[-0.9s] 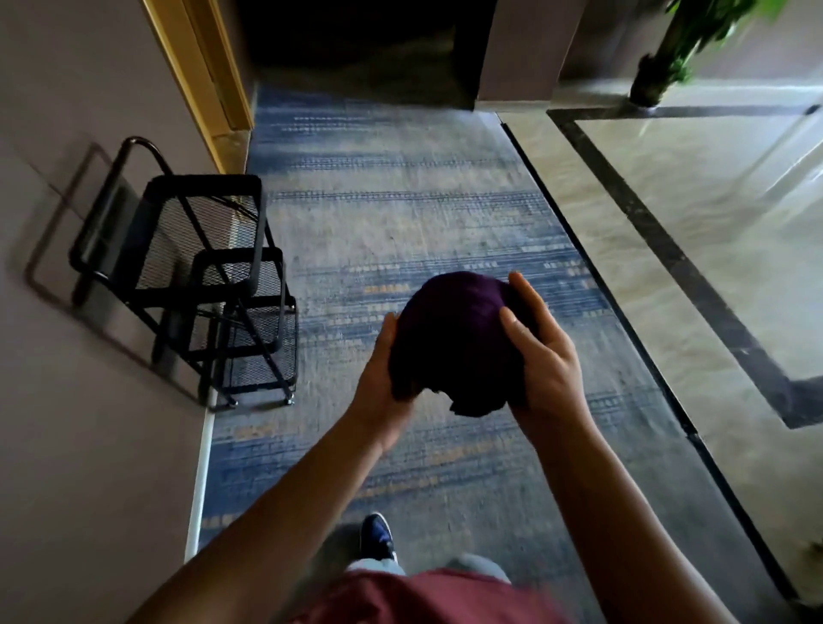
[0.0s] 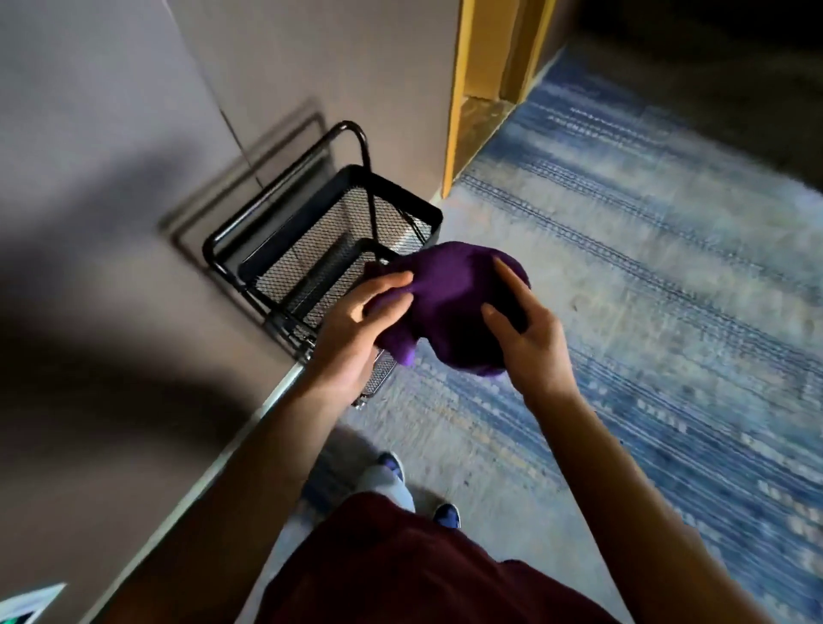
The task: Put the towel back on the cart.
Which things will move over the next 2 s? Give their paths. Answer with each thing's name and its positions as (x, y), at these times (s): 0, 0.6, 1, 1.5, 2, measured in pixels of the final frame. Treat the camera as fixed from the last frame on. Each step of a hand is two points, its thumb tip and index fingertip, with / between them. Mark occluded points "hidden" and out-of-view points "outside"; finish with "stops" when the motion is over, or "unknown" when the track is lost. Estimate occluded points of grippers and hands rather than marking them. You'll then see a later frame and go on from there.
purple towel: (450, 306) (347, 209) (326, 229) (338, 263) (342, 264)
left hand: (407, 301)/(412, 282) (316, 206)/(307, 188) (305, 238)/(291, 224) (333, 276)/(310, 266) (337, 283)/(307, 275)
right hand: (485, 311)/(496, 262) (377, 205)/(378, 158) (350, 213)/(336, 185) (358, 243)/(337, 224) (357, 243)/(342, 225)

